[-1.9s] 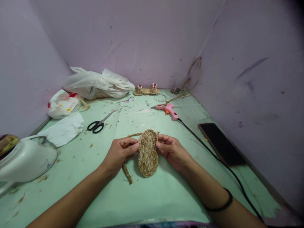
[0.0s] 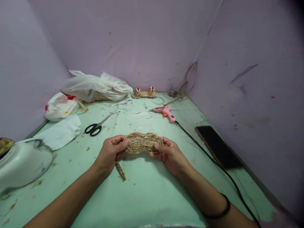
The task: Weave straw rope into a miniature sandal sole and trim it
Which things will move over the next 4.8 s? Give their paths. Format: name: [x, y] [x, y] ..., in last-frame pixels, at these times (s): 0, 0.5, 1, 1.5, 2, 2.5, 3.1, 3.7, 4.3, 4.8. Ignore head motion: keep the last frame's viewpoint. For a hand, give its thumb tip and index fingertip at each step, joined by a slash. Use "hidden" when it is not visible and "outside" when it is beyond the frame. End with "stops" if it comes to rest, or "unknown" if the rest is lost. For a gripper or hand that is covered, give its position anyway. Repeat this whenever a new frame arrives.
woven straw sandal sole: [143, 143] [140, 171] [142, 171] stops
short braided straw rope: [119, 168] [120, 174] [117, 169] [145, 153] [138, 145] [136, 148] stops
left hand: [131, 140]/[128, 146] [137, 150]/[138, 152] [125, 136]/[133, 143] [144, 154]/[147, 156] [133, 147]/[136, 147] [130, 158]/[132, 161] [129, 162]/[130, 163] [125, 163]/[128, 163] [128, 162]/[130, 161] [128, 162]/[130, 161]
right hand: [153, 145]/[155, 141] [145, 159]/[145, 160] [148, 165]/[146, 161] [151, 157]/[148, 153] [151, 150]/[150, 149] [151, 154]/[147, 152] [150, 159]/[148, 160] stops

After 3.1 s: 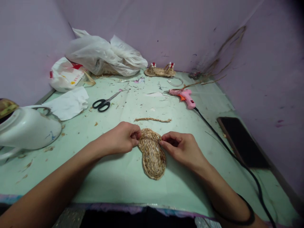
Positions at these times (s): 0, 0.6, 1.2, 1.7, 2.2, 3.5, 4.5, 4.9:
short braided straw rope: [146, 130] [144, 131] [145, 130] [146, 130] [145, 130] [143, 127] [133, 141] [117, 168]
left hand: [138, 143]/[139, 144] [134, 143]/[137, 144] [137, 143]/[139, 142] [137, 143]/[139, 142] [136, 143]/[138, 143] [137, 143]/[136, 144] [141, 120]/[147, 126] [147, 141]/[152, 140]
right hand: [161, 143]/[159, 144] [160, 144]/[158, 143] [160, 144]/[157, 143] [161, 143]/[157, 143] [161, 144]/[157, 144] [161, 143]/[161, 136] [155, 145]/[155, 140] [154, 145]/[155, 139]

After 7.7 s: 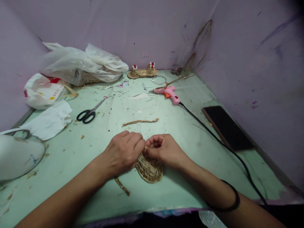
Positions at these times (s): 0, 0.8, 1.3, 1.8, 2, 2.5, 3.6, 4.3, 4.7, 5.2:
woven straw sandal sole: [147, 163] [147, 164] [141, 160] [141, 160] [142, 160] [144, 160] [140, 157] [139, 156] [141, 152] [140, 152]
short braided straw rope: [118, 181] [117, 181] [115, 155] [121, 148] [129, 143] [137, 142] [129, 157] [127, 154] [130, 146] [129, 142]
left hand: [138, 147]/[142, 148] [133, 147]/[138, 148] [100, 116]/[98, 123] [116, 150]/[117, 156] [127, 149]/[131, 151] [132, 150]/[134, 154] [129, 144]/[131, 139] [116, 166]/[115, 171] [121, 156]/[122, 161] [122, 154]/[121, 158]
right hand: [146, 155]/[147, 149] [144, 154]/[147, 149] [144, 154]/[147, 149] [143, 152]/[146, 148] [143, 152]/[146, 148] [143, 153]/[146, 148] [146, 150]/[143, 146] [142, 164]/[144, 149] [144, 161]/[145, 147] [143, 161]/[145, 146]

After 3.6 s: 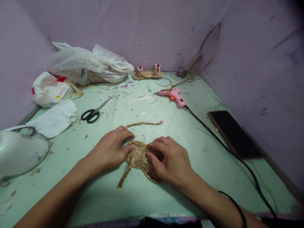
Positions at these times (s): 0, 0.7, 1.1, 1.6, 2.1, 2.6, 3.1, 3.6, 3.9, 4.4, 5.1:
woven straw sandal sole: [144, 160] [143, 158] [145, 155] [144, 154] [145, 150] [145, 150] [148, 145] [137, 160] [140, 175] [145, 193] [143, 199]
short braided straw rope: [133, 159] [131, 156] [133, 148] [133, 144] [135, 137] [135, 137] [140, 130] [144, 135] [155, 150] [173, 177] [170, 180]
left hand: [133, 146]/[134, 141] [120, 168]/[118, 173] [125, 158]/[126, 163] [126, 155]/[124, 160] [127, 147]/[129, 149] [125, 150]/[130, 150] [132, 142]/[130, 140] [131, 140]/[128, 138] [139, 151]/[137, 148] [148, 170]/[149, 163] [143, 172]/[146, 169]
right hand: [150, 153]/[147, 149] [146, 167]/[147, 152] [147, 164]/[148, 150] [146, 164]/[149, 148] [148, 158]/[150, 146] [149, 158]/[150, 146] [148, 154]/[153, 140] [160, 155]/[150, 155] [153, 138]/[151, 136] [152, 164]/[154, 161] [146, 169]/[150, 169]

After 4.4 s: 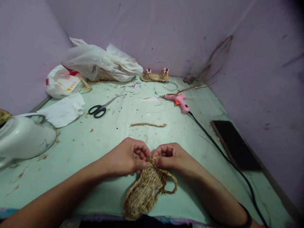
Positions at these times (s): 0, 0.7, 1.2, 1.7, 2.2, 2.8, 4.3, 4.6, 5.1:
woven straw sandal sole: [145, 190] [143, 194] [144, 190] [145, 187] [144, 193] [145, 195] [147, 197] [146, 196] [144, 195]
short braided straw rope: [173, 178] [170, 180] [171, 184] [160, 156] [155, 159] [157, 161] stops
left hand: [149, 168]/[151, 162] [144, 169]/[148, 167] [142, 167]/[147, 167] [144, 164]/[146, 162] [140, 166]/[144, 166] [143, 168]/[145, 168] [144, 177]/[136, 185] [139, 175]/[142, 177] [145, 160]/[143, 164]
right hand: [154, 163]/[155, 161] [148, 167]/[152, 167] [160, 176]/[151, 164] [151, 161]/[151, 152] [148, 168]/[153, 153] [152, 170]/[157, 157] [150, 172]/[158, 155] [150, 173]/[158, 156] [149, 173]/[158, 159]

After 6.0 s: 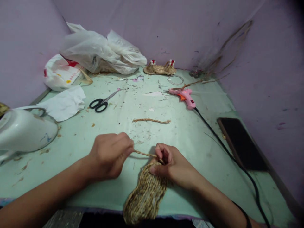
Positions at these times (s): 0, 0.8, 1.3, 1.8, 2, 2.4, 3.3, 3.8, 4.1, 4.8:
woven straw sandal sole: [146, 193] [146, 193] [148, 194] [142, 197] [143, 197] [143, 199] [142, 204] [141, 204] [142, 204] [141, 207]
short braided straw rope: [148, 155] [148, 157] [149, 151] [154, 166] [156, 166] [157, 168] [153, 171] [153, 174] [156, 174] [153, 181]
left hand: [129, 149]/[130, 153] [143, 157]/[147, 150] [148, 175]/[148, 174] [146, 176]/[148, 172] [145, 175]/[148, 171] [143, 178]/[147, 175] [143, 182]/[148, 179] [146, 180]/[148, 179] [147, 178]/[148, 181] [147, 180]/[150, 181]
right hand: [153, 173]/[163, 159] [149, 156]/[149, 161] [155, 153]/[153, 155] [160, 176]/[154, 171] [159, 177]/[154, 175] [158, 181]/[152, 174] [159, 179]/[153, 180] [160, 179]/[152, 180] [160, 178]/[153, 175] [158, 186]/[156, 187]

